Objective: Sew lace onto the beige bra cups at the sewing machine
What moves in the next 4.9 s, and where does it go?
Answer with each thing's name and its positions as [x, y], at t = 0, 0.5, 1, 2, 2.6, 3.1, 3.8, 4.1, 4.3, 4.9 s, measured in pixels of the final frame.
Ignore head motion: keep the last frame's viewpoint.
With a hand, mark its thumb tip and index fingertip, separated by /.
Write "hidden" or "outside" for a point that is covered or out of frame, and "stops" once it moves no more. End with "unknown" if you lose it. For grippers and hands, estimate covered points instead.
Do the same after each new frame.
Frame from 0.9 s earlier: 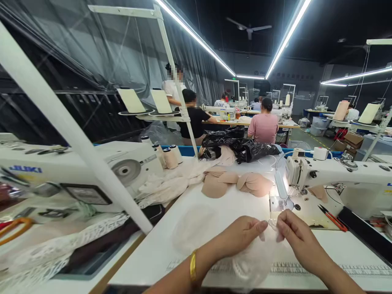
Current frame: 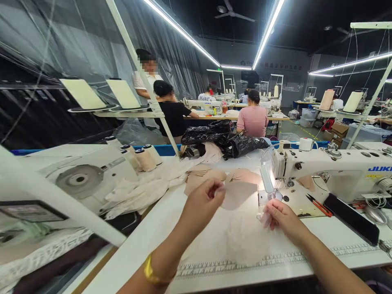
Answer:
white lace piece: [248, 238] [250, 253] [255, 200] [239, 199] [242, 201] [244, 195] [245, 191] [243, 193] [243, 194] [255, 225]
beige bra cup: [238, 194] [250, 249] [258, 205] [251, 199] [255, 203] [267, 208] [268, 203] [266, 202] [265, 200] [254, 237]
left hand: [223, 188]/[223, 189] [253, 239]/[255, 217] [245, 210]/[244, 219] [265, 207]/[265, 215] [269, 211]/[268, 216] [270, 204]/[270, 206] [272, 198]/[270, 202] unknown
right hand: [267, 203]/[266, 214] [260, 227]/[264, 226] [274, 208]/[268, 214] [281, 212]/[276, 213] [283, 212]/[277, 214] [282, 207]/[276, 209] [282, 205]/[278, 209] [283, 205]/[277, 208] [277, 206]/[273, 204] [268, 226]/[268, 215]

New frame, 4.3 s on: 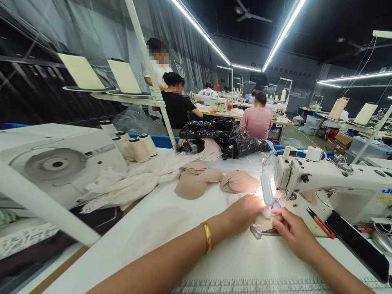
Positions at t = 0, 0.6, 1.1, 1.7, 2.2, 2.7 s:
white lace piece: [239, 200] [245, 242] [253, 273] [252, 258] [252, 255] [272, 258]
beige bra cup: [262, 211] [248, 256] [255, 282] [255, 260] [255, 258] [271, 235]
left hand: [265, 214]/[268, 219] [243, 277]/[253, 282] [250, 276]/[258, 244] [243, 236]/[246, 232] [252, 236]/[261, 234] [254, 244]/[263, 257]
right hand: [275, 219]/[270, 216] [263, 245]/[264, 230] [277, 248]/[271, 224] [268, 259]/[279, 227] [267, 280]/[279, 229] [280, 218]/[275, 227]

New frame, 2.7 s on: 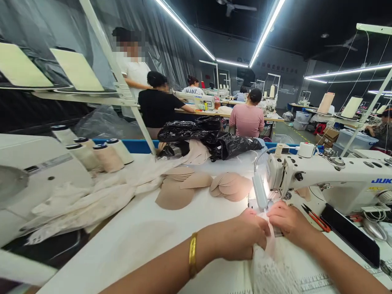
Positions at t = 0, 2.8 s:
white lace piece: [269, 261] [269, 227]
beige bra cup: [267, 237] [266, 218]
right hand: [276, 218]/[271, 228] [287, 208]/[278, 207]

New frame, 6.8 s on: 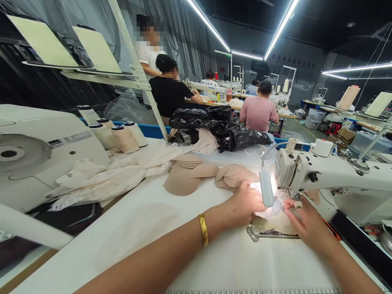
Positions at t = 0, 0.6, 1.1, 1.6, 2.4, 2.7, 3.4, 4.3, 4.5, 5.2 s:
white lace piece: [268, 209] [268, 210] [266, 203] [257, 191] stops
white lace piece: [144, 229] [144, 229] [144, 229] [144, 229] [144, 249] [192, 277] [224, 280] [225, 253] [233, 250] [222, 268]
beige bra cup: [268, 208] [269, 210] [266, 202] [258, 190] stops
beige bra cup: [204, 170] [204, 170] [204, 170] [204, 170] [204, 170] [204, 170] [204, 170] [201, 164] [203, 210] [220, 258]
left hand: [257, 209]/[261, 215] [263, 222]/[255, 226] [265, 221]/[258, 225] unknown
right hand: [289, 211]/[285, 207] [283, 222]/[278, 226] [281, 220]/[274, 222] [282, 215]/[275, 211] [273, 233]/[269, 232] [230, 250]/[233, 218] [249, 237]/[250, 248] [250, 223]/[252, 235] [252, 219]/[254, 232] [246, 248]/[242, 252]

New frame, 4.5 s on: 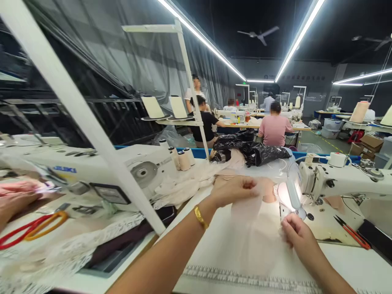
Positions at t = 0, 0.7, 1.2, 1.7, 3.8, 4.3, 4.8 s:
white lace piece: [269, 243] [265, 252] [278, 228] [286, 223] [265, 214] [267, 206] [266, 204]
beige bra cup: [246, 208] [262, 245] [277, 227] [288, 223] [285, 224] [289, 223] [292, 222]
left hand: [260, 193]/[256, 194] [279, 249]/[293, 219] [277, 222]/[274, 217] [275, 224]/[275, 229] [293, 232]/[296, 235] [292, 220]/[287, 224] [292, 218]/[287, 220]
right hand: [282, 218]/[284, 232] [281, 239]/[278, 243] [296, 219]/[291, 205] [302, 229]/[301, 238] [310, 234]/[300, 235] [307, 224]/[296, 220] [308, 225]/[300, 226]

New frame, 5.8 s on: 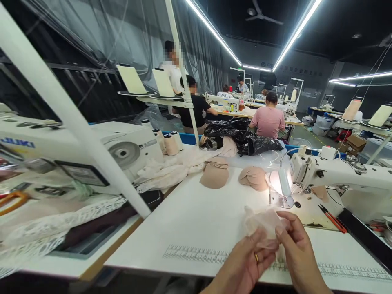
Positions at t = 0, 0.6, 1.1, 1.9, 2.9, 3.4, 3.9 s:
white lace piece: [265, 229] [271, 241] [273, 239] [285, 232] [286, 223] stops
beige bra cup: [268, 229] [276, 244] [277, 241] [283, 218] [285, 212] [285, 214] [288, 208]
left hand: [268, 234]/[269, 235] [261, 217]/[266, 217] [265, 215]/[268, 221] unknown
right hand: [277, 227]/[276, 215] [285, 251]/[287, 229] [286, 247]/[293, 228] [291, 213]/[284, 221] [291, 211]/[285, 212] [292, 210]/[286, 209] [293, 232]/[295, 240]

